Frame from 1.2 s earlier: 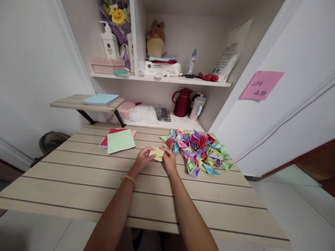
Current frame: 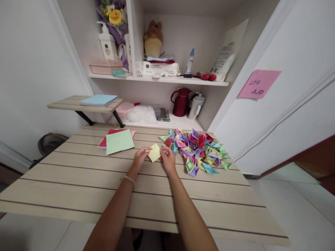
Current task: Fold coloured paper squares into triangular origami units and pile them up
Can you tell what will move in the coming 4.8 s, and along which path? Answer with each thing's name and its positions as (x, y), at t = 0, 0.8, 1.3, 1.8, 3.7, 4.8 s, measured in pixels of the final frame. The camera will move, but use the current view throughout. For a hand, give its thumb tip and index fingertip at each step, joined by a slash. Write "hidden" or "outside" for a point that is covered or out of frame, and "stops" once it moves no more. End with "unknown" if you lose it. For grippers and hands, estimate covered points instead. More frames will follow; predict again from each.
left hand: (150, 153)/(151, 151) (151, 151)/(150, 155) (155, 154)/(156, 156) (154, 152)/(155, 152) (155, 154)/(153, 150) (155, 156)/(157, 155)

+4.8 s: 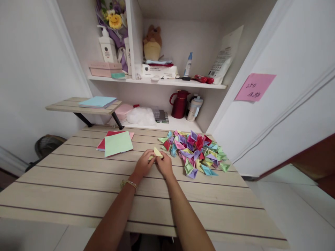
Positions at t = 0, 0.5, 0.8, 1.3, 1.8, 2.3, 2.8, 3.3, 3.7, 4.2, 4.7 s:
yellow origami paper: (156, 153) (156, 153) (156, 153) (157, 154) (155, 157) (153, 154) (156, 154) (155, 156) (155, 158) (157, 155) (151, 158)
left hand: (154, 158)/(156, 157) (153, 158)/(155, 151) (153, 157)/(156, 153) (153, 158)/(156, 153) (152, 156)/(154, 151) (150, 153)/(150, 148) (154, 155)/(156, 150) (153, 153)/(152, 155) (154, 153)/(154, 152) (156, 154)/(153, 149) (152, 151)/(150, 149)
right hand: (158, 158)/(155, 155) (157, 158)/(154, 156) (157, 157)/(155, 154) (158, 156)/(159, 149) (157, 156)/(163, 147) (156, 154)/(163, 149) (161, 155)/(158, 150) (158, 154)/(158, 155) (158, 154)/(159, 151) (159, 153)/(160, 152) (152, 161)/(152, 155)

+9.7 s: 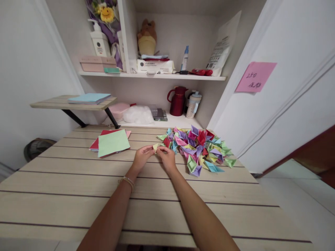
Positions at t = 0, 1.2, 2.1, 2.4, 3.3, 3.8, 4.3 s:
yellow origami paper: (155, 148) (150, 147) (183, 138) stops
light green origami paper: (114, 142) (114, 142) (114, 142) (111, 142) (111, 143) (130, 136) (152, 145)
left hand: (156, 151)/(155, 147) (150, 147)/(149, 146) (133, 141)/(132, 143) (130, 148)/(126, 142) (123, 147)/(121, 146) (129, 147)/(133, 142) (148, 149)/(139, 138)
right hand: (157, 150)/(157, 149) (153, 153)/(152, 158) (174, 141)/(171, 145) (157, 149)/(157, 157) (156, 151)/(156, 157) (156, 152)/(162, 139) (160, 147)/(159, 148)

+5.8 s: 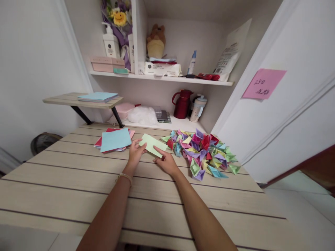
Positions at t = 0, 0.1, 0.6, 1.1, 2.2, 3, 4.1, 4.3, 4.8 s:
left hand: (148, 145)/(142, 141) (149, 146)/(142, 140) (148, 148)/(143, 138) (158, 153)/(157, 149) (155, 150)/(146, 140) (147, 142)/(151, 146) (152, 147)/(151, 143) (153, 147)/(153, 146) (153, 147)/(153, 150)
right hand: (155, 160)/(154, 148) (155, 158)/(153, 149) (160, 151)/(159, 150) (162, 148)/(163, 150) (158, 152)/(159, 149) (157, 153)/(157, 148) (159, 150)/(157, 151) (157, 153)/(157, 154) (157, 153)/(156, 155)

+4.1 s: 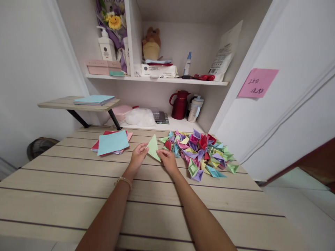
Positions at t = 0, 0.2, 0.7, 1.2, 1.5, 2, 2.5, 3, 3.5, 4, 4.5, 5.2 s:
light green origami paper: (153, 149) (153, 149) (153, 153) (152, 153) (153, 152) (155, 157) (159, 155) (159, 154) (154, 152) (155, 154) stops
left hand: (150, 149)/(148, 145) (151, 148)/(151, 147) (151, 148)/(151, 152) (151, 148)/(151, 152) (150, 148)/(150, 152) (154, 150)/(154, 153) (155, 153)/(154, 150) (157, 157)/(157, 150) (150, 148)/(151, 148) (153, 151)/(154, 150) (151, 150)/(150, 148) (153, 152)/(154, 150)
right hand: (157, 152)/(155, 153) (155, 155)/(155, 155) (155, 155)/(154, 157) (155, 154)/(153, 157) (156, 153)/(156, 152) (158, 154)/(156, 157) (163, 156)/(159, 149) (162, 154)/(159, 149) (154, 155)/(155, 149) (157, 153)/(155, 152) (162, 149)/(163, 143) (157, 153)/(157, 153)

